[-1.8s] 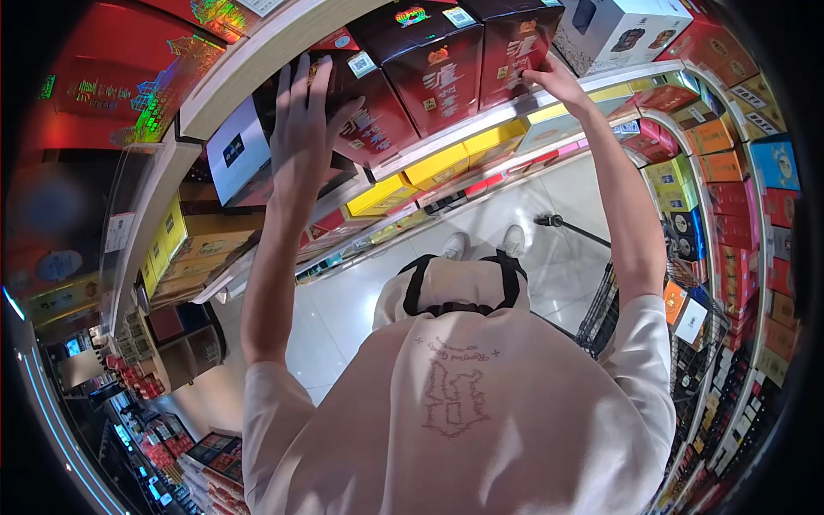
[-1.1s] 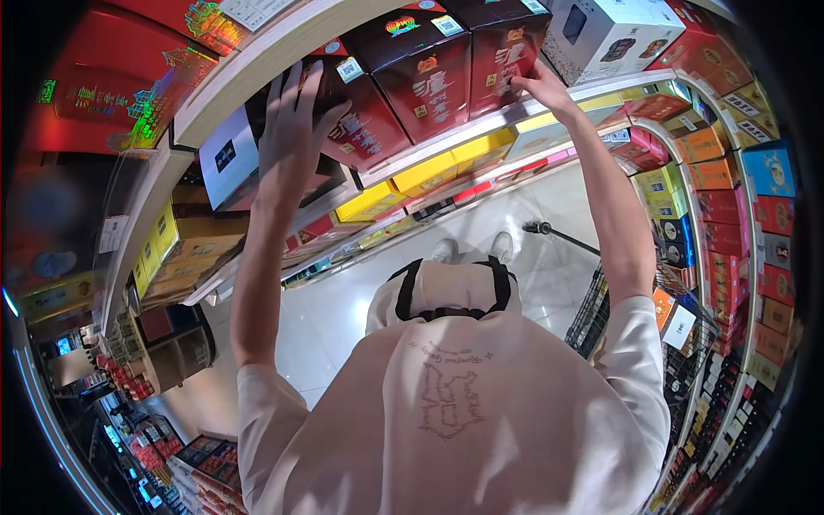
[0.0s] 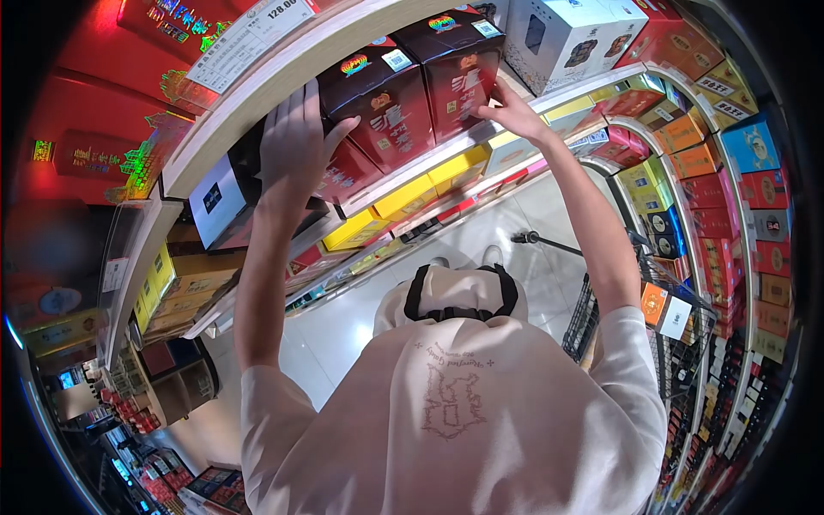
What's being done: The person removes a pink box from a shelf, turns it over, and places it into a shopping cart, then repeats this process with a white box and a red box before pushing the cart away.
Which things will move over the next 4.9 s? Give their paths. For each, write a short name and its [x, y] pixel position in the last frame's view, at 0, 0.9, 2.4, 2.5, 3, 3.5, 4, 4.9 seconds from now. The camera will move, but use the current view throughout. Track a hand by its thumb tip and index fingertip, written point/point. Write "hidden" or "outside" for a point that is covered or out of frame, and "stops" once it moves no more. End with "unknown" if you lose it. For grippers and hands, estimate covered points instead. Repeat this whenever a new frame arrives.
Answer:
black wire shopping cart: [659, 337] [659, 337] [697, 361] [699, 363] [709, 373] [715, 372] [729, 345] [726, 358]
left hand: [357, 120]/[310, 82] [481, 212]/[497, 198] [656, 302]/[645, 296] [661, 305]/[651, 298] [688, 312]/[681, 304] [694, 327]/[693, 324] [705, 315]/[706, 311] [703, 347]/[703, 341]
right hand: [472, 110]/[479, 74] [525, 143]/[522, 131] [607, 361]/[616, 347] [615, 359]/[622, 345] [645, 352]/[651, 346] [671, 346]/[670, 345] [688, 328]/[687, 332] [683, 359]/[681, 364]

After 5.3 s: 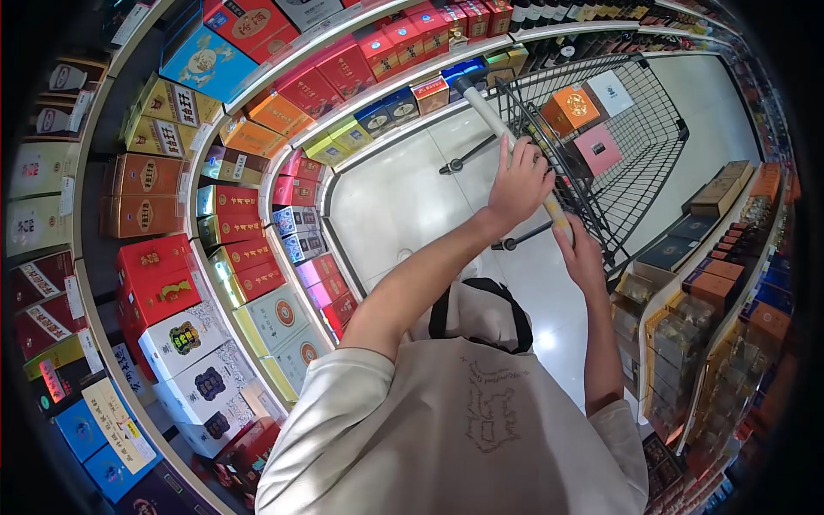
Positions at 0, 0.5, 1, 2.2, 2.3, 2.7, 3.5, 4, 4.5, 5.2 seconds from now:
black wire shopping cart: [595, 148] [619, 139] [632, 134] [648, 128] [649, 127] [646, 124] [642, 138] stops
left hand: [552, 176]/[542, 167] [610, 174]/[597, 157] [636, 152]/[622, 138] [652, 132]/[647, 121] [652, 130]/[649, 119] [654, 127]/[651, 120] [520, 66]/[510, 54] [477, 25]/[473, 8] [480, 20]/outside [480, 18]/[468, 0]
right hand: [557, 229]/[564, 217] [611, 206]/[614, 196] [636, 181]/[638, 173] [647, 145]/[643, 129] [649, 143]/[643, 128] [650, 141]/[642, 128] [568, 65]/[564, 49] [506, 40]/[505, 37] [496, 46]/[496, 44] [488, 55]/[487, 55]

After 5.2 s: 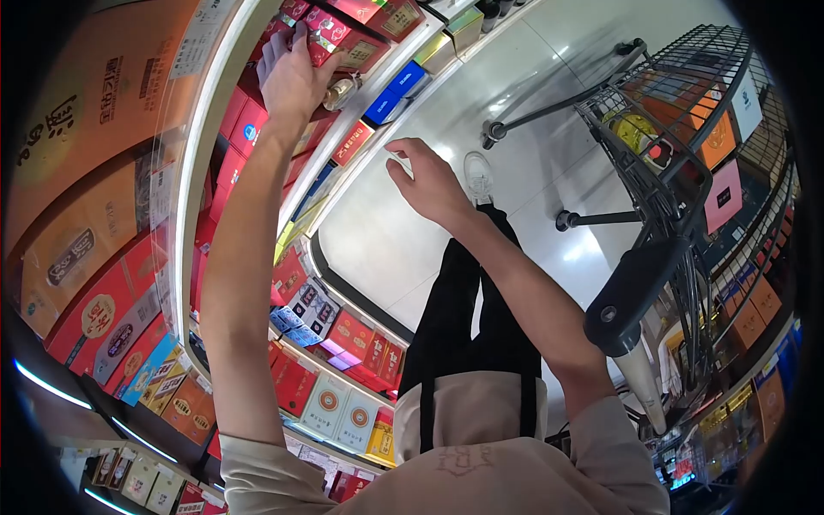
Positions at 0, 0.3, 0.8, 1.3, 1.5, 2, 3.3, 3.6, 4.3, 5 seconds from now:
red liquor box with gold band: [236, 174] [236, 174] [256, 168] [260, 168] [258, 169] [258, 170] [256, 178] [259, 180] [263, 185] [272, 200]
left hand: [344, 53]/[300, 24] [329, 81]/[277, 58] [281, 180]/[217, 148] [270, 190]/[220, 157] [268, 192]/[222, 158] [267, 193]/[220, 163] [254, 211]/[213, 180] [255, 214]/[214, 187] [258, 223]/[206, 191] [267, 240]/[212, 207]
right hand: [391, 163]/[392, 149] [409, 167]/[409, 153] [389, 206]/[390, 193] [378, 224]/[379, 214] [373, 226]/[375, 217] [353, 223]/[354, 214] [306, 168]/[306, 164] [306, 160]/[303, 165] [305, 155]/[300, 168] [312, 164]/[304, 167]

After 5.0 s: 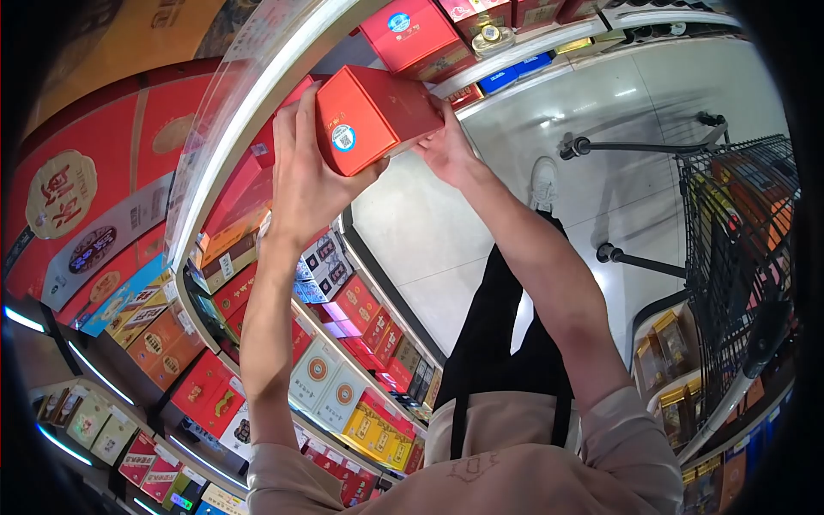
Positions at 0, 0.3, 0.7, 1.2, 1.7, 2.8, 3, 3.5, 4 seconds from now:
red liquor box with gold band: [373, 118] [377, 123] [389, 143] [404, 221] outside hidden hidden hidden hidden
left hand: [380, 161]/[321, 82] [381, 170]/[322, 90] [395, 192]/[334, 110] [401, 322]/[266, 182] unknown
right hand: [436, 98]/[416, 99] [444, 102]/[419, 99] [454, 117]/[427, 115] [518, 169]/[481, 155] [660, 462]/[639, 404] unknown

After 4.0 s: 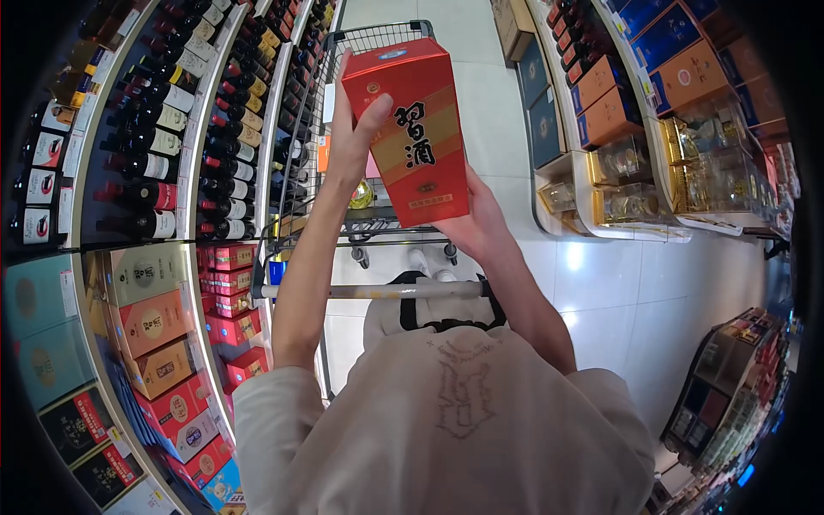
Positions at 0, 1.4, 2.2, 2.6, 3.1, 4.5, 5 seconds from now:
red liquor box with gold band: [412, 133] [367, 132] [365, 146] [335, 163] [315, 146] [350, 157] [384, 163]
left hand: [383, 95]/[350, 56] [326, 95]/[343, 86] [284, 189]/[297, 97] [246, 142]/[299, 106] [242, 149]/[276, 109] [308, 126]/[319, 112] [345, 132]/[349, 113]
right hand: [459, 162]/[429, 154] [422, 162]/[394, 153] [418, 165]/[377, 159] [385, 176]/[344, 188] [409, 158]/[351, 159] [405, 181]/[374, 170] [439, 183]/[407, 173]

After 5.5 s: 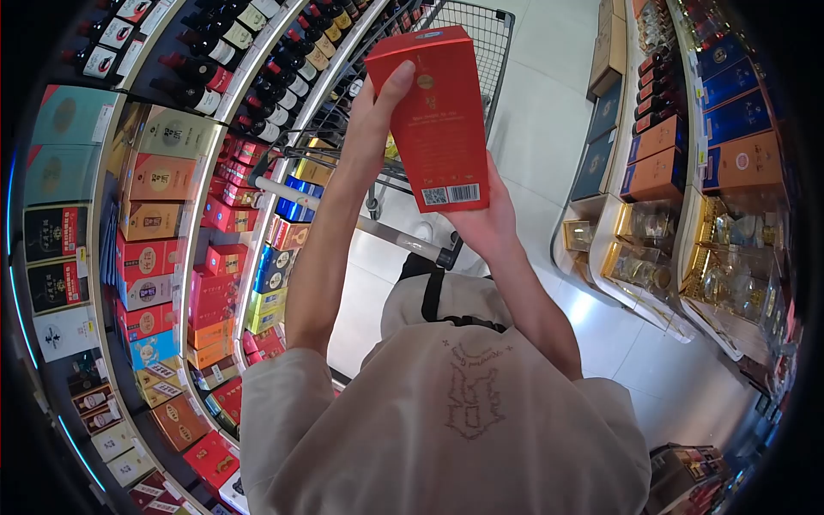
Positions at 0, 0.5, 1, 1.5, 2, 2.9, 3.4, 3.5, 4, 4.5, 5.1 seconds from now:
red liquor box with gold band: [434, 120] [454, 145] [456, 147] [443, 125] [388, 109] [365, 96] [397, 87] [407, 83] [450, 70] [488, 55] [525, 43]
left hand: [404, 68]/[410, 61] [351, 137]/[388, 94] [326, 141]/[379, 82] [394, 70]/[411, 62] [329, 57]/[351, 56] [302, 56]/[323, 54] [340, 38]/[364, 41] [353, 32]/[374, 36] [411, 11]/[416, 19] outside/[461, 5] outside
right hand: [486, 156]/[453, 139] [546, 172]/[497, 159] [527, 173]/[494, 159] [496, 147]/[448, 139] [436, 123]/[393, 130] [413, 110]/[379, 118] [439, 102]/[403, 109] [447, 99]/[410, 106] [486, 93]/[449, 98] [527, 79]/[491, 74] [571, 72]/[534, 60]

